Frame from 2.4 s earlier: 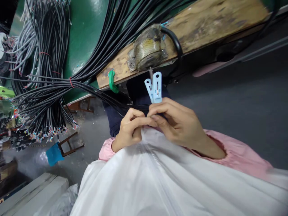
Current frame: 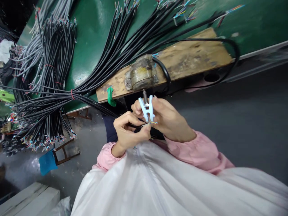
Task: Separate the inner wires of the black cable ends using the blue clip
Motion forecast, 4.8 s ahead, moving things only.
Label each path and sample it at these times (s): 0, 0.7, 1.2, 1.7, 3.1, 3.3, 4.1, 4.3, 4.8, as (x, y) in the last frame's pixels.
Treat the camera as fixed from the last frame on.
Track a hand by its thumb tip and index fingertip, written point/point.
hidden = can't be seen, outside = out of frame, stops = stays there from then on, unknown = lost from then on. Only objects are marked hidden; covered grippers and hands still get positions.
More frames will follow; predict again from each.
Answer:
bundle of black cables with red tie: (82, 98) (81, 99) (79, 95) (78, 95) (85, 99) (76, 97) (80, 106) stops
left hand: (162, 124)/(141, 130) (156, 140)/(149, 138) (107, 75)/(106, 70) (111, 64)/(105, 67) (131, 54)/(133, 53) outside (131, 132)/(131, 127) (133, 134)/(133, 133) (139, 136)/(139, 135)
right hand: (150, 98)/(139, 112) (148, 142)/(155, 141) (137, 145)/(139, 149) (132, 143)/(134, 147) (121, 135)/(118, 128) (112, 134)/(110, 129) (116, 133)/(115, 134) (135, 124)/(131, 126) (142, 132)/(141, 136)

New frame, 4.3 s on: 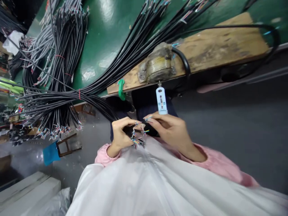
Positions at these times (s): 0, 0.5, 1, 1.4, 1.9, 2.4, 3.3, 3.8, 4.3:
left hand: (143, 127)/(141, 127) (149, 129)/(149, 128) (153, 132)/(150, 131) (156, 134)/(149, 131) (152, 133)/(147, 128) (153, 130)/(151, 130) (158, 135)/(150, 129) (151, 129)/(149, 128) (147, 126)/(147, 127)
right hand: (145, 118)/(139, 121) (154, 124)/(152, 128) (160, 126)/(150, 126) (153, 124)/(148, 127) (152, 122)/(147, 126) (154, 121)/(150, 126) (152, 121)/(150, 126) (151, 121)/(148, 123) (149, 120)/(145, 124)

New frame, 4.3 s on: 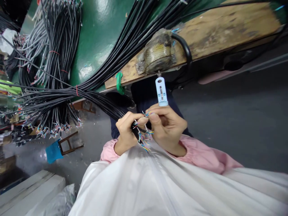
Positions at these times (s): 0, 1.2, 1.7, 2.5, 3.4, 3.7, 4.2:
left hand: (146, 119)/(147, 121) (157, 132)/(154, 124) (165, 127)/(150, 127) (172, 111)/(160, 114) (152, 123)/(150, 119) (158, 127)/(148, 125) (156, 126)/(150, 125)
right hand: (148, 113)/(144, 117) (159, 118)/(154, 124) (173, 91)/(163, 102) (166, 70)/(155, 97) (159, 114)/(160, 120) (152, 119)/(150, 121) (153, 119)/(149, 119)

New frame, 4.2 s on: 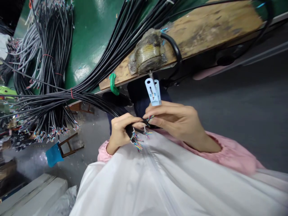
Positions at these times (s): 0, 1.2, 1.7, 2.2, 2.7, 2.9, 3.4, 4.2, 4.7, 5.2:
left hand: (150, 127)/(145, 125) (147, 121)/(148, 108) (146, 122)/(145, 106) (148, 122)/(149, 108) (146, 131)/(150, 127) (143, 130)/(147, 127) (146, 125)/(146, 127) (162, 108)/(164, 110) (155, 119)/(161, 120) (139, 123)/(144, 124)
right hand: (147, 120)/(143, 120) (148, 112)/(145, 116) (148, 113)/(144, 115) (146, 114)/(144, 118) (144, 117)/(142, 122) (152, 113)/(147, 118) (157, 109)/(151, 116) (158, 74)/(143, 94) (168, 88)/(151, 98) (143, 119)/(144, 124)

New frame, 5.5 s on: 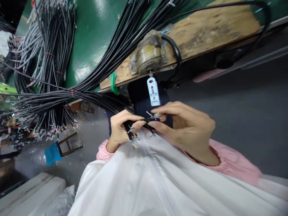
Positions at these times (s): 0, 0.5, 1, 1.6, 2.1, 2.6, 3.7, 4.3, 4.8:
left hand: (147, 122)/(146, 121) (152, 120)/(152, 119) (144, 113)/(144, 120) (155, 121)/(150, 119) (149, 126)/(154, 126) (149, 126)/(150, 121) (168, 115)/(154, 118) (139, 115)/(137, 111) (144, 118)/(140, 122)
right hand: (144, 121)/(150, 117) (149, 113)/(155, 119) (150, 116)/(145, 120) (156, 111)/(152, 118) (149, 114)/(147, 121) (151, 115)/(147, 122) (166, 75)/(148, 98) (136, 126)/(136, 131) (141, 113)/(140, 116)

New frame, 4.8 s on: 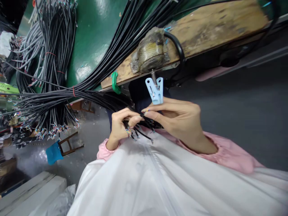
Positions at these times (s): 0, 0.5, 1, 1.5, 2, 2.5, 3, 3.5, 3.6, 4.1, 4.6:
left hand: (145, 117)/(141, 121) (144, 114)/(135, 128) (152, 124)/(155, 121) (151, 128)/(155, 131) (151, 125)/(151, 113) (145, 116)/(144, 122) (150, 116)/(145, 120) (156, 120)/(146, 121) (154, 120)/(146, 121) (148, 115)/(146, 119) (156, 121)/(149, 119)
right hand: (142, 112)/(141, 115) (147, 114)/(146, 119) (152, 113)/(150, 117) (153, 118)/(149, 123) (157, 116)/(150, 120) (155, 112)/(149, 114) (156, 109)/(152, 115) (149, 114)/(147, 111) (149, 115)/(147, 112) (154, 112)/(152, 116) (150, 112)/(152, 116)

